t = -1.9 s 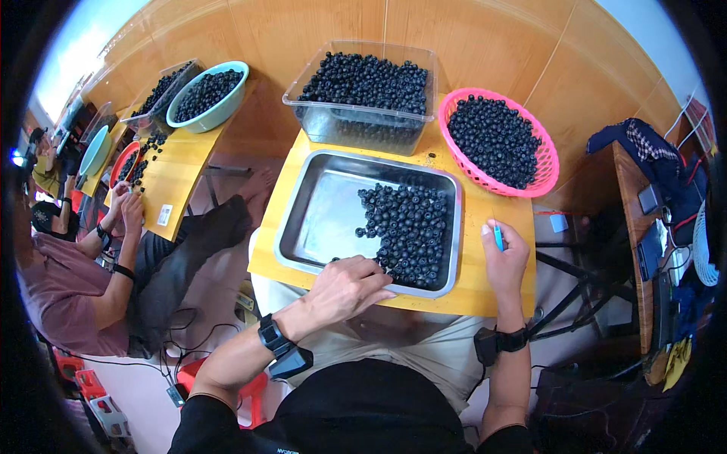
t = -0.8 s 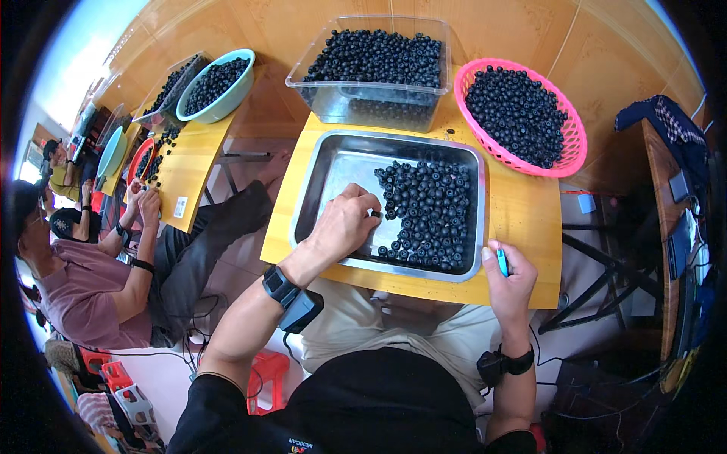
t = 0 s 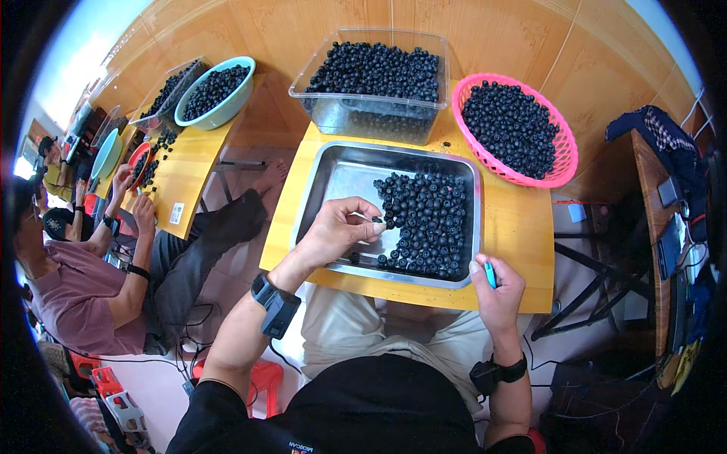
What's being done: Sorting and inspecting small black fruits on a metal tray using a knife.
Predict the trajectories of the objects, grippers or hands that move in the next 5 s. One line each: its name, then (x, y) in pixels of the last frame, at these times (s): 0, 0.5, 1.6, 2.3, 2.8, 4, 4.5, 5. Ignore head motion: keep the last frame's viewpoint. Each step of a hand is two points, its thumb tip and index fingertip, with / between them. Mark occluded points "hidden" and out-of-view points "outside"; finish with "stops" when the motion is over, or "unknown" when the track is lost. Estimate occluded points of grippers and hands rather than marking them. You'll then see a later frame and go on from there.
small knife with turquoise handle: (486, 263) (475, 260) (415, 266) (428, 249) (407, 271) (496, 223) (470, 240) (417, 243)
small black fruit: (378, 220) (388, 221) (397, 247) (383, 253) (397, 271) hidden hidden hidden
small black fruit: hidden hidden hidden hidden hidden (391, 225) (401, 227) (406, 243)
left hand: (379, 228)/(380, 220) (376, 220)/(380, 212) (381, 251)/(391, 237) (368, 253)/(378, 247) (384, 267)/(391, 262) (391, 233)/(391, 222) (396, 225)/(403, 221) (394, 238)/(411, 236)
right hand: (473, 266)/(477, 260) (462, 267)/(468, 256) (407, 280)/(419, 253) (421, 262)/(428, 242) (391, 278)/(396, 257) (483, 226)/(489, 216) (455, 245)/(461, 235) (400, 252)/(405, 231)

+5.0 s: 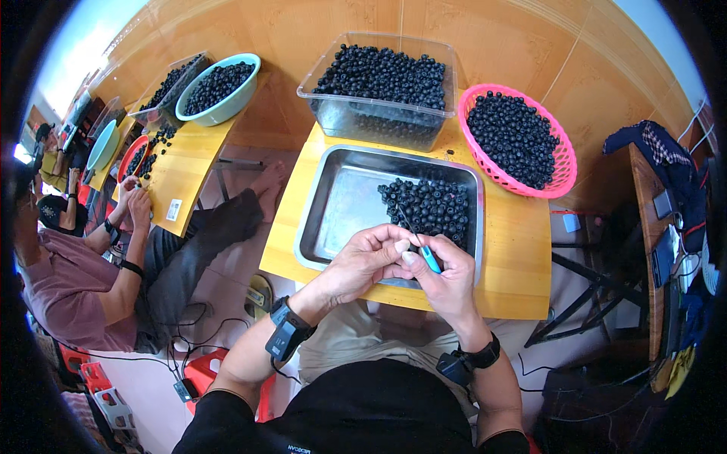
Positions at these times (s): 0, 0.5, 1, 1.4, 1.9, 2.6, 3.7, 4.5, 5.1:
small knife with turquoise handle: (423, 249) (420, 251) (414, 260) (409, 264) (438, 251) (436, 253) (494, 240) (473, 252) (443, 258)
small black fruit: (411, 249) (409, 253) (399, 253) (396, 255) (384, 259) hidden hidden hidden hidden
left hand: (400, 243)/(416, 241) (396, 248)/(408, 247) (385, 246)/(398, 239) (382, 250)/(393, 240) (369, 256)/(381, 255) (392, 276)/(392, 269) (408, 249)/(410, 237) (407, 244)/(408, 238) (393, 238)/(403, 237)
right hand: (406, 257)/(411, 236) (400, 264)/(409, 245) (407, 271)/(417, 249) (404, 276)/(413, 252) (429, 261)/(435, 243) (419, 264)/(430, 246) (480, 243)/(486, 233) (460, 257)/(466, 246) (429, 267)/(437, 252)

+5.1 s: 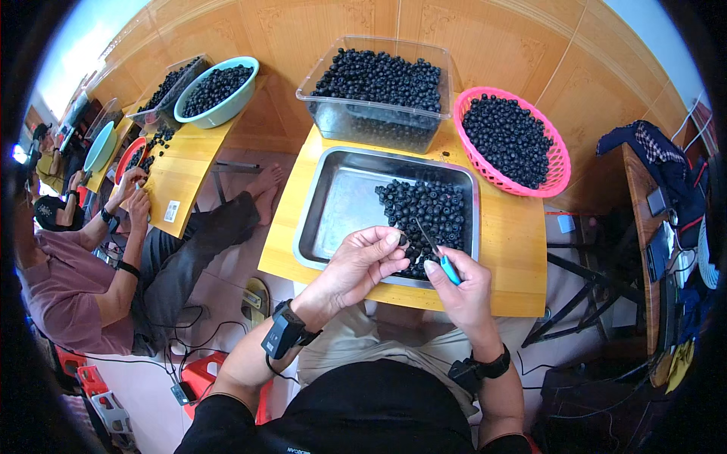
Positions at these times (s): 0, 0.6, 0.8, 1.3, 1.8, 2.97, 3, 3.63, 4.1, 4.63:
small knife with turquoise handle: (441, 257) (419, 262) (417, 263) (433, 246) (413, 259) (508, 224) (509, 225) (496, 246) (463, 259) (426, 258)
small black fruit: (402, 239) (403, 248) (401, 248) (392, 254) (399, 258) hidden hidden hidden hidden hidden
left hand: (391, 236)/(401, 236) (387, 241)/(399, 235) (386, 242)/(395, 241) (381, 247)/(395, 249) (387, 251)/(398, 253) (392, 254)/(393, 240) (392, 254)/(394, 239) (396, 253)/(399, 242) (400, 244)/(403, 241) (399, 252)/(408, 251)
right hand: (427, 265)/(435, 251) (413, 272)/(422, 251) (411, 274)/(421, 252) (429, 255)/(433, 241) (396, 274)/(410, 245) (498, 227)/(505, 219) (498, 229)/(505, 221) (484, 251)/(491, 241) (449, 264)/(456, 251) (410, 266)/(418, 249)

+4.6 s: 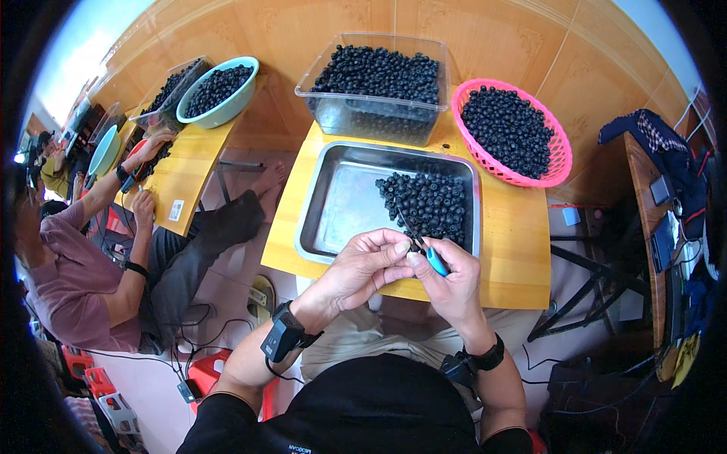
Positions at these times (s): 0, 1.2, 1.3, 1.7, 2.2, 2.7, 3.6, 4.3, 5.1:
small knife with turquoise handle: (426, 250) (407, 264) (406, 265) (439, 247) (405, 271) (531, 156) (502, 231) (458, 251) (419, 259)
small black fruit: (413, 245) (398, 250) (398, 250) (382, 256) (395, 272) hidden hidden hidden hidden
left hand: (399, 244)/(408, 243) (379, 252)/(389, 241) (379, 252)/(389, 243) (369, 256)/(377, 253) (387, 267)/(393, 263) (397, 255)/(391, 248) (394, 252)/(394, 245) (397, 239)/(398, 228) (384, 237)/(396, 230)
right hand: (410, 258)/(418, 240) (400, 275)/(411, 252) (400, 275)/(411, 252) (426, 256)/(429, 241) (392, 280)/(397, 258) (522, 161)/(534, 151) (488, 234)/(494, 226) (445, 257)/(451, 245) (412, 268)/(422, 247)

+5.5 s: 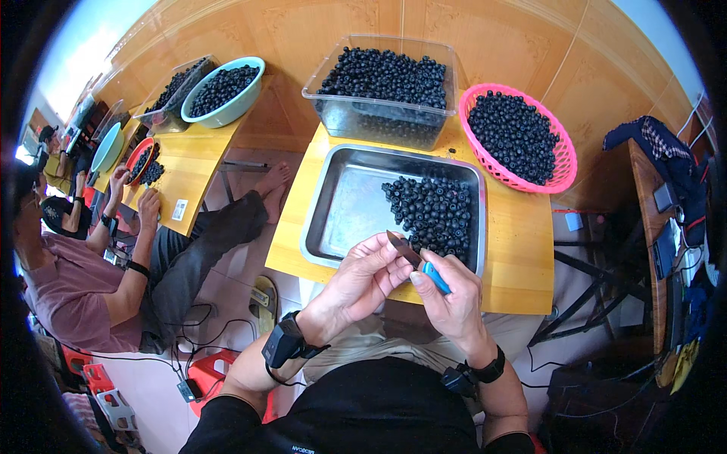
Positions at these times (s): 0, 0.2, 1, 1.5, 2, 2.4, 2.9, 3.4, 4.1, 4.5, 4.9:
small knife with turquoise handle: (421, 266) (419, 267) (426, 256) (463, 228) (501, 205) (492, 232) (476, 249) (466, 249) (429, 256) (421, 263) (423, 258)
small black fruit: hidden hidden hidden hidden hidden (384, 189) (387, 196) (390, 208) (400, 233) (397, 246) (394, 250)
left hand: (389, 244)/(400, 237) (387, 245)/(399, 238) (387, 247)/(398, 246) (404, 261)/(407, 256) (387, 228)/(381, 216) (379, 197)/(381, 182) (382, 200)/(381, 193) (387, 211)/(389, 201) (388, 232)/(396, 224) (383, 240)/(395, 233) (379, 247)/(387, 245)
right hand: (413, 275)/(425, 253) (411, 276)/(423, 255) (415, 270)/(425, 244) (448, 238)/(459, 221) (493, 210)/(504, 197) (481, 235)/(490, 222) (465, 253)/(473, 240) (454, 255)/(461, 242) (428, 267)/(435, 246) (418, 273)/(425, 250) (420, 270)/(424, 247)

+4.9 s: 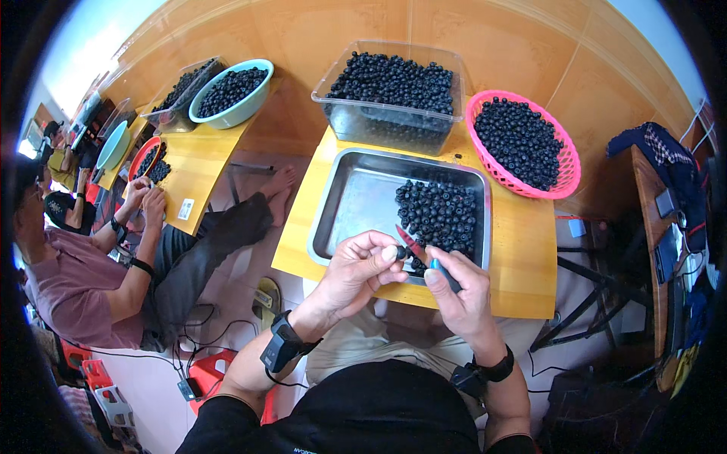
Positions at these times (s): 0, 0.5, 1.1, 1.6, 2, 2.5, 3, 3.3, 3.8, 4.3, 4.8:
small knife with turquoise handle: (429, 261) (418, 270) (518, 193) (515, 234) (484, 250) (431, 263) (448, 251) (445, 249) (436, 257) (423, 269) (415, 273)
small black fruit: hidden hidden (368, 261) (383, 261) (397, 261) (418, 261) (426, 270) (426, 269) (410, 255) (406, 252) (404, 252)
left hand: (386, 249)/(394, 247) (405, 269)/(411, 264) (375, 251)/(375, 237) (371, 261)/(370, 251) (384, 246)/(384, 242) (408, 253)/(416, 249) (413, 264)/(428, 257) (415, 265)/(425, 257) (396, 252)/(406, 248) (389, 247)/(400, 244) (386, 250)/(398, 247)
right hand: (426, 272)/(430, 250) (411, 281)/(415, 260) (510, 197)/(522, 182) (505, 238)/(512, 227) (470, 258)/(478, 245) (415, 271)/(426, 251) (429, 259)/(431, 252) (429, 256)/(432, 247) (426, 268)/(432, 251) (416, 279)/(424, 257) (407, 284)/(421, 261)

